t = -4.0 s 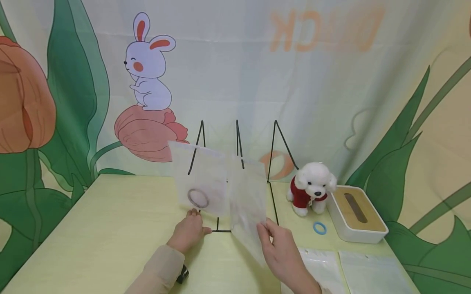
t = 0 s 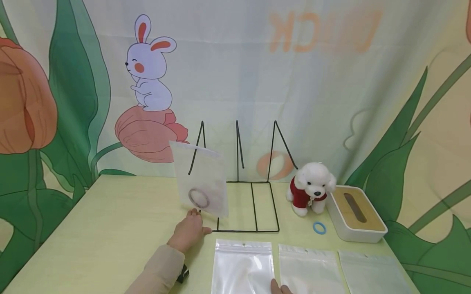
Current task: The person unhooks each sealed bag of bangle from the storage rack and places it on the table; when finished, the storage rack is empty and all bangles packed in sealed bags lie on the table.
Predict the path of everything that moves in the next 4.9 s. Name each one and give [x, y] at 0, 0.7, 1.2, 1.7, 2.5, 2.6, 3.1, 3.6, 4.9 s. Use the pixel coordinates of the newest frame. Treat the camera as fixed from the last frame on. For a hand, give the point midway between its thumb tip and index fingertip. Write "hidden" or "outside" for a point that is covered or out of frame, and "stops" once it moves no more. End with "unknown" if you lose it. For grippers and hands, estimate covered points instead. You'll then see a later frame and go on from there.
left hand: [207, 216] [207, 215] [207, 216] [208, 217] [207, 217] [207, 217] [207, 218] [188, 204] [182, 175]

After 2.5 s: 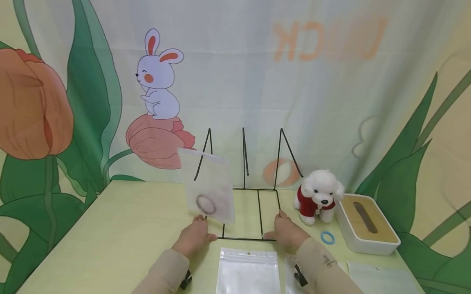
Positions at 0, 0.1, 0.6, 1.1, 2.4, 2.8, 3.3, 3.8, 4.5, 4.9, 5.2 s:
translucent zip bag with brown bangle: [207, 185] [207, 185] [207, 185] [207, 185] [207, 186] [201, 186] [198, 190] [198, 192] [196, 196] [195, 200] [193, 204]
left hand: [213, 223] [213, 223] [213, 224] [194, 209] [188, 181] [184, 185] [180, 186] [179, 188] [175, 188] [173, 191] [172, 194]

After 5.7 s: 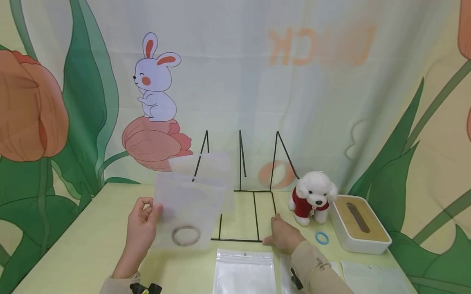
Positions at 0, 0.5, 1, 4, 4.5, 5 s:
translucent zip bag with brown bangle: [188, 212] [186, 215] [181, 222] hidden hidden [183, 275]
left hand: [165, 200] [163, 203] [156, 209] unknown

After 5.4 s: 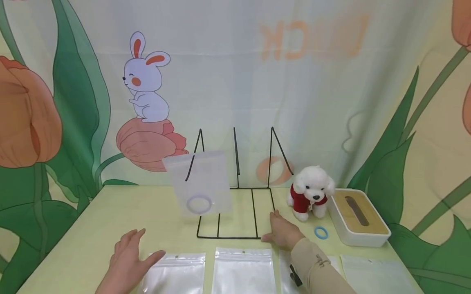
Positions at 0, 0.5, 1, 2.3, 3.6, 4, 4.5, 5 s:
translucent zip bag with lilac bangle: [199, 185] [199, 185] [199, 185] [196, 187] [192, 203] [190, 209] [187, 215] [184, 218]
left hand: [161, 232] [165, 196] [183, 184] [191, 188] [183, 196] [181, 200] [178, 205] [174, 209]

